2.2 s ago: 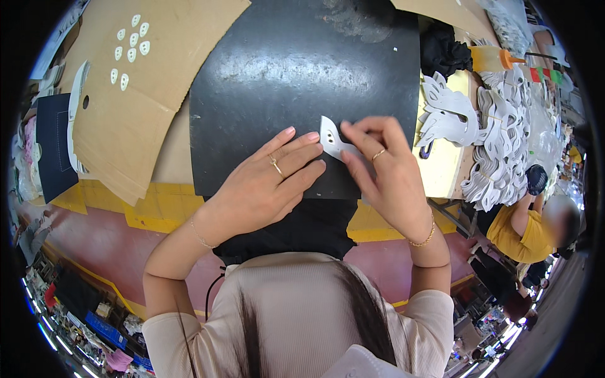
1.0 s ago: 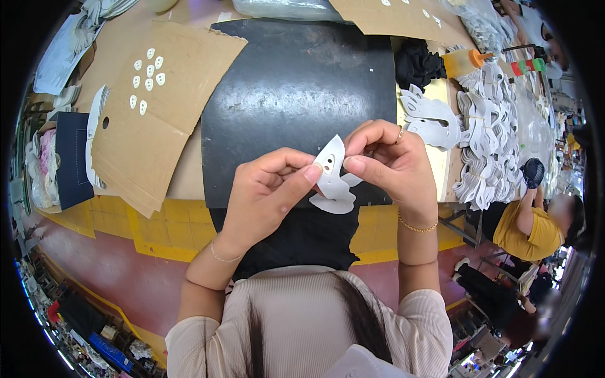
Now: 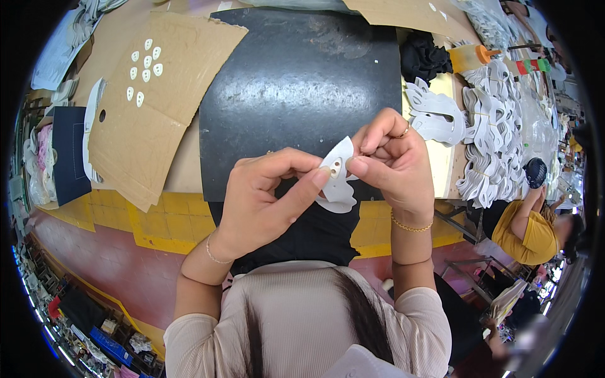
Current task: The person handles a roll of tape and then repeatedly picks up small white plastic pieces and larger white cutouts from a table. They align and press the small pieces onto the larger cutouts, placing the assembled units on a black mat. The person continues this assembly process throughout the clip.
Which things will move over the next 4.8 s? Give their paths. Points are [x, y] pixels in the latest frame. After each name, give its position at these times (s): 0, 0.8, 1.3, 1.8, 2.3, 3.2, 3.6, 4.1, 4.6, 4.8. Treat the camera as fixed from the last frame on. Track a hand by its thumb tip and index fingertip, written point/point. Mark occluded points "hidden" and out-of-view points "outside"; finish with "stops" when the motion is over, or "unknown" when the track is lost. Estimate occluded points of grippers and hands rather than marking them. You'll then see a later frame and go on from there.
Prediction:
white U-shaped cutout: [337, 187] [329, 205] [310, 212] [312, 215] [316, 215] [336, 200] [337, 211] [338, 213] [335, 210] [337, 203]
left hand: [324, 175]/[327, 168] [319, 194]/[321, 194] [321, 190]/[320, 186] [323, 189]/[318, 193] [323, 185]/[324, 185] [315, 175]/[321, 170] [300, 167]/[313, 172] [305, 177]/[313, 170] [306, 176]/[313, 165] [308, 172]/[319, 164]
right hand: [348, 164]/[367, 144] [353, 184]/[350, 150] [349, 185]/[340, 182] [347, 186]/[339, 183] [343, 184]/[341, 180] [329, 169]/[328, 165] [320, 190]/[334, 191] [322, 191]/[338, 191] [321, 186]/[336, 185] [323, 175]/[338, 178]

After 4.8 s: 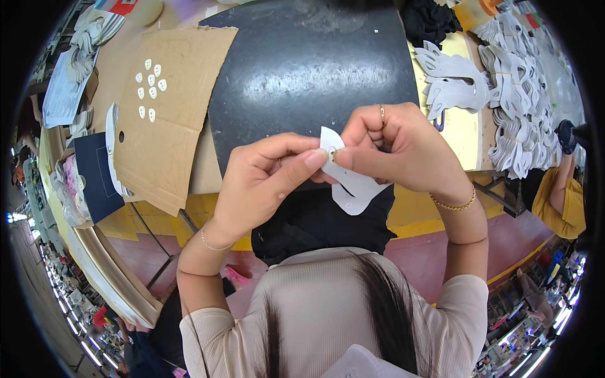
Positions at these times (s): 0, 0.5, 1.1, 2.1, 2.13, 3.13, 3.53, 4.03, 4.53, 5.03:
white U-shaped cutout: [354, 187] [345, 179] [333, 165] [358, 137] [361, 134] [366, 138] [366, 138] [366, 138] [330, 116] [363, 136]
small white two-hole piece: hidden hidden hidden hidden hidden outside outside [310, 9] [305, 67] [299, 145]
left hand: [317, 159]/[329, 149] [317, 162]/[330, 160] [308, 150]/[323, 144] [304, 144]/[306, 114] [306, 143]/[311, 117] outside outside outside [288, 151]/[283, 144] [296, 161]/[293, 139]
right hand: [332, 160]/[350, 161] [340, 150]/[335, 147] [337, 153]/[341, 142] [398, 59]/[386, 37] [396, 60]/[388, 41] [356, 50]/[354, 18] [352, 23]/outside [382, 15]/outside [333, 120]/[334, 98] [339, 117]/[336, 97]

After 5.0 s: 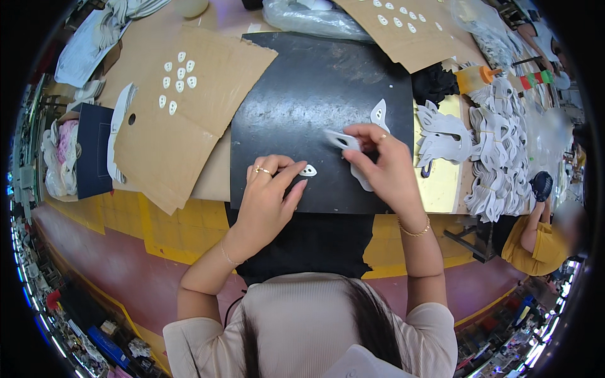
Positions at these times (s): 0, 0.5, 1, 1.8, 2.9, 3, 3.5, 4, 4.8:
white U-shaped cutout: [360, 173] [338, 198] [331, 191] [326, 191] [325, 190] [325, 190] [324, 190] [331, 185] [326, 181]
left hand: [300, 185]/[302, 165] [298, 198]/[294, 190] [292, 185]/[289, 181] [292, 184]/[285, 181] [293, 184]/[287, 180] [293, 184]/[287, 180] [292, 184]/[289, 171] [288, 205]/[300, 182] [294, 207]/[301, 185]
right hand: [346, 154]/[346, 136] [325, 188]/[323, 180] [327, 181]/[327, 168] [330, 182]/[322, 173] [328, 183]/[320, 172] [328, 183]/[320, 172] [329, 187]/[318, 174] [339, 200]/[321, 176] [333, 203]/[319, 181]

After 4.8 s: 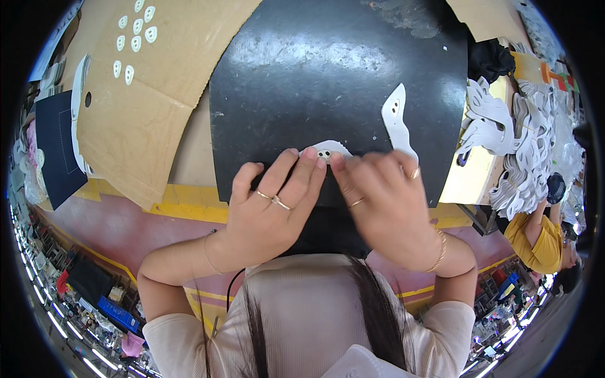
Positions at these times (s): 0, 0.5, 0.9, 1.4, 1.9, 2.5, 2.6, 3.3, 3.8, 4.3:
white U-shaped cutout: [342, 152] [336, 146] [345, 151] [347, 154] [346, 156] [352, 165] [352, 166] [337, 142] stops
left hand: [302, 192]/[313, 164] [305, 193]/[317, 161] [296, 192]/[319, 162] [297, 192]/[319, 162] [303, 195]/[315, 164] [299, 193]/[313, 160] [299, 192]/[314, 160] [300, 190]/[314, 164] [307, 165]/[315, 141] [308, 166]/[314, 149]
right hand: [353, 189]/[338, 161] [363, 180]/[338, 153] [365, 191]/[346, 160] [362, 193]/[344, 159] [359, 197]/[343, 160] [365, 193]/[336, 161] [369, 191]/[334, 160] [365, 175]/[339, 149] [365, 177]/[338, 148] [357, 183]/[343, 149]

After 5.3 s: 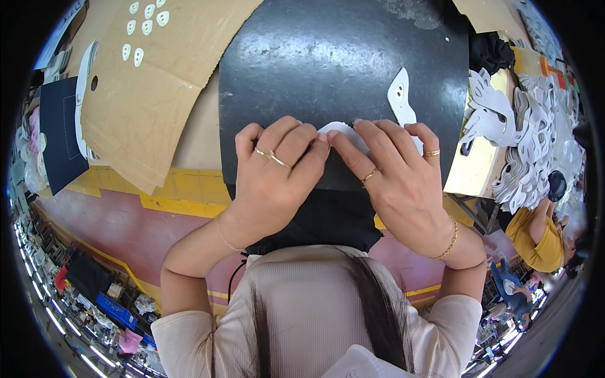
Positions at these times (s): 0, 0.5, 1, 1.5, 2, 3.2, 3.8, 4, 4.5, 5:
white U-shaped cutout: [354, 138] [347, 129] [392, 181] [381, 154] [486, 176] [491, 180] stops
white U-shaped cutout: [493, 113] [493, 113] [493, 113] [493, 113] [493, 113] [481, 106] [489, 106] [483, 105] [523, 131] [372, 204]
small white two-hole piece: [163, 18] [163, 18] [163, 18] [163, 18] [163, 18] [163, 18] [238, 50] [270, 68] [347, 123] [355, 138]
left hand: [316, 156]/[318, 143] [314, 160]/[323, 133] [300, 149]/[307, 122] [278, 139]/[276, 105] [278, 136]/[282, 104] [175, 27]/[166, 24] [155, 28]/[150, 32] [141, 31]/[141, 33] [312, 133]/[332, 116] [325, 145]/[341, 131]
right hand: [371, 166]/[338, 132] [371, 170]/[352, 138] [398, 181]/[424, 169] [395, 163]/[409, 158] [490, 163]/[488, 168] [485, 110]/[490, 103] [490, 110]/[499, 108] [492, 110]/[504, 114] [514, 142]/[520, 130] [383, 202]/[386, 196]

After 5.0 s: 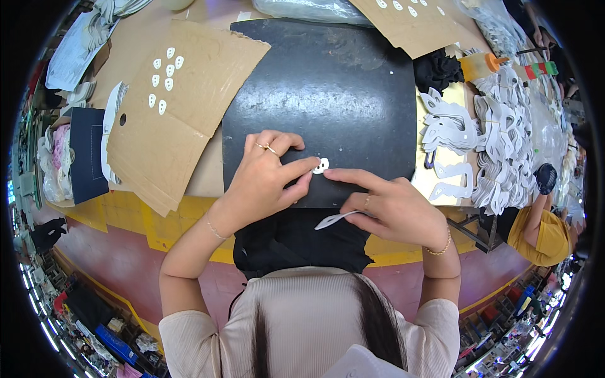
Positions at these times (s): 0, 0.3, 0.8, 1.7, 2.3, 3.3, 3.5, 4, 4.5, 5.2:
white U-shaped cutout: [342, 217] [333, 210] [348, 202] [342, 162] [336, 151] [330, 159] [329, 155] [335, 142] [335, 146] [334, 149]
small white two-hole piece: [321, 165] [315, 162] [313, 160] [309, 156] stops
left hand: [303, 176]/[313, 164] [301, 175]/[311, 160] [306, 180]/[318, 156] [297, 170]/[290, 165] [296, 172]/[287, 169] [296, 175]/[290, 175] [297, 171]/[289, 171] [295, 171]/[289, 172] [297, 169]/[291, 169] [295, 205]/[306, 186]
right hand: [354, 217]/[356, 211] [344, 212]/[349, 205] [355, 206]/[351, 195] [329, 161]/[331, 153] [330, 154]/[332, 143] [329, 149]/[330, 141] [327, 146]/[330, 139] [332, 175]/[325, 158] [324, 174]/[317, 157] [323, 172]/[317, 158]

